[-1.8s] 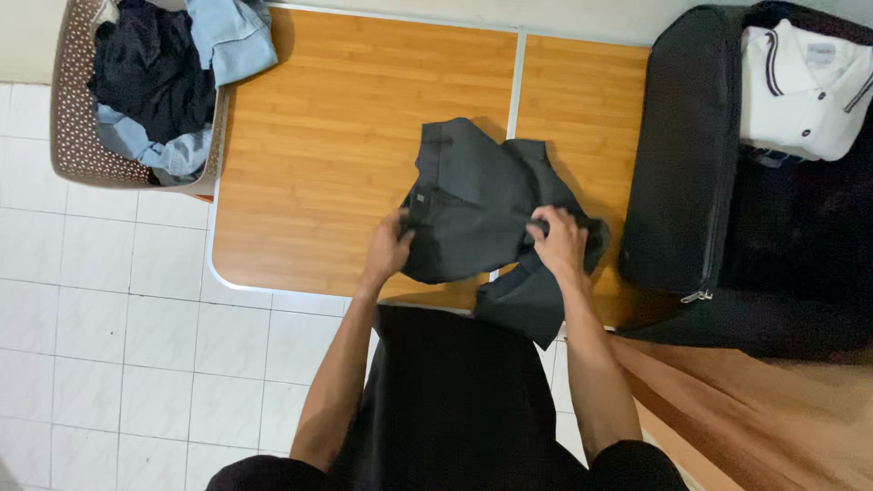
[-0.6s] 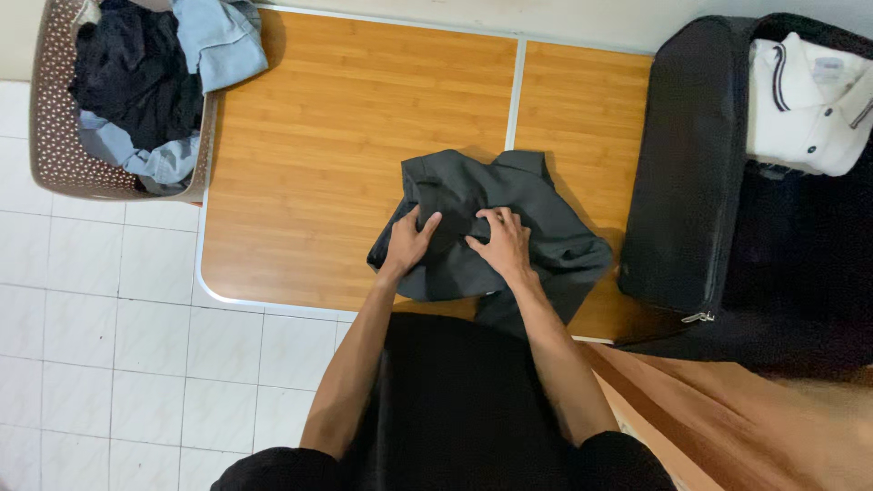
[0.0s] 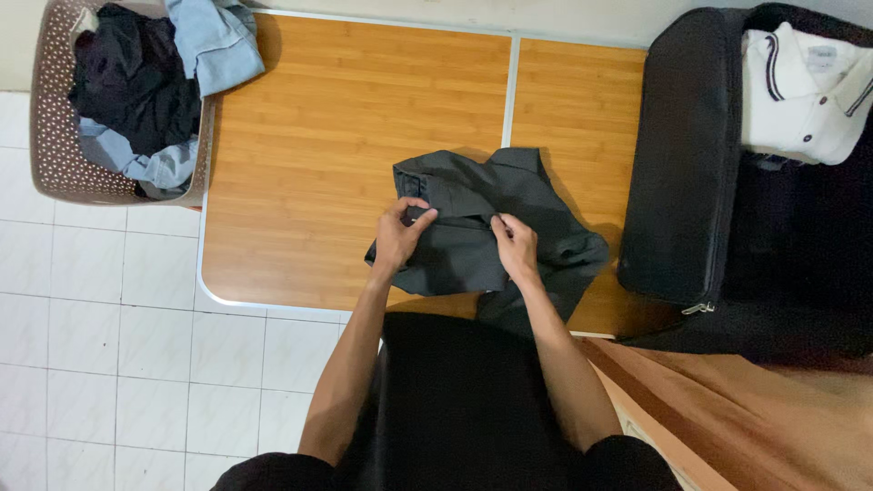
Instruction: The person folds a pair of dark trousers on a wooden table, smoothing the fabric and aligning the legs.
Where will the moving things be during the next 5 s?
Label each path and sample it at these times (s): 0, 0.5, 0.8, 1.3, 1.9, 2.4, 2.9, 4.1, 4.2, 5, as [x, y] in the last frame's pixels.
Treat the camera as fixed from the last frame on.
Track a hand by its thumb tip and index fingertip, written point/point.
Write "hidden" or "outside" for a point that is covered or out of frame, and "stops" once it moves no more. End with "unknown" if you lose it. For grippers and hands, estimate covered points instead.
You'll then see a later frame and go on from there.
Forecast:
left hand: [436, 213]/[428, 208] [455, 208]/[436, 194] [486, 238]/[481, 226] [482, 235]/[477, 230] [477, 234]/[469, 234] [472, 235]/[465, 233] [476, 234]/[466, 233] [457, 227]/[451, 224] [458, 226]/[451, 223] [472, 230]/[444, 219]
right hand: [495, 219]/[497, 217] [485, 224]/[490, 231] [484, 222]/[486, 218] [483, 220]/[484, 222] [478, 226]/[479, 223] [481, 241]/[482, 223] [482, 238]/[484, 220] [478, 255]/[491, 216] [466, 248]/[476, 212] [477, 228]/[472, 223]

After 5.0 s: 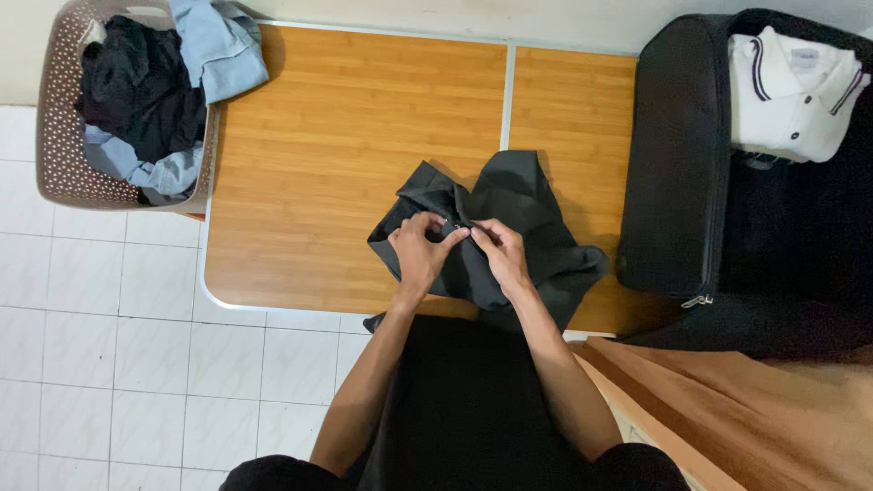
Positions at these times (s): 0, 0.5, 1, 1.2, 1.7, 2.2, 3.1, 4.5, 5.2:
left hand: [468, 234]/[441, 223] [460, 233]/[443, 235] [463, 244]/[449, 243] [467, 244]/[454, 239] [443, 225]/[445, 227] [448, 223]/[449, 224] [478, 252]/[470, 239] [346, 209]/[345, 201] [349, 216]/[347, 206]
right hand: [474, 232]/[469, 227] [471, 233]/[467, 231] [474, 224]/[471, 204] [455, 230]/[454, 210] [471, 227]/[478, 214] [463, 231]/[470, 221] [483, 237]/[447, 228] [560, 230]/[557, 205] [537, 223]/[542, 175]

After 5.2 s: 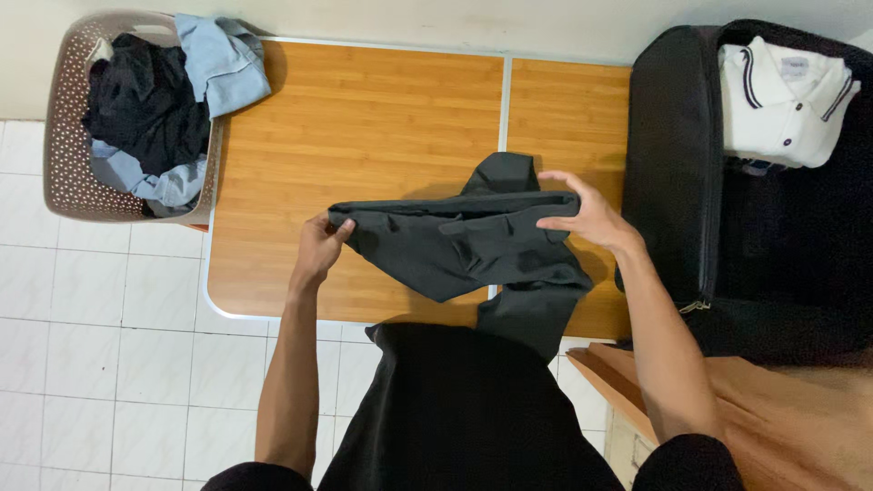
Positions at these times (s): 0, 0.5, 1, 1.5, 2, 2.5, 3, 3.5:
dark gray trousers: [480, 248] [487, 245] [486, 251] [485, 243] [483, 246] [477, 254] [481, 284] [453, 336]
left hand: [352, 223]/[350, 213] [363, 209]/[371, 204] [356, 217]/[371, 224] [355, 200]/[365, 209] [361, 203]/[367, 212] [394, 279]/[381, 254] [392, 288]/[389, 281] [368, 302]/[365, 289]
right hand: [538, 228]/[542, 181] [579, 175]/[577, 187] [545, 230]/[546, 214] [575, 178]/[565, 187] [573, 181]/[558, 185] [524, 254]/[518, 235] [540, 299]/[553, 282] [520, 381]/[542, 363]

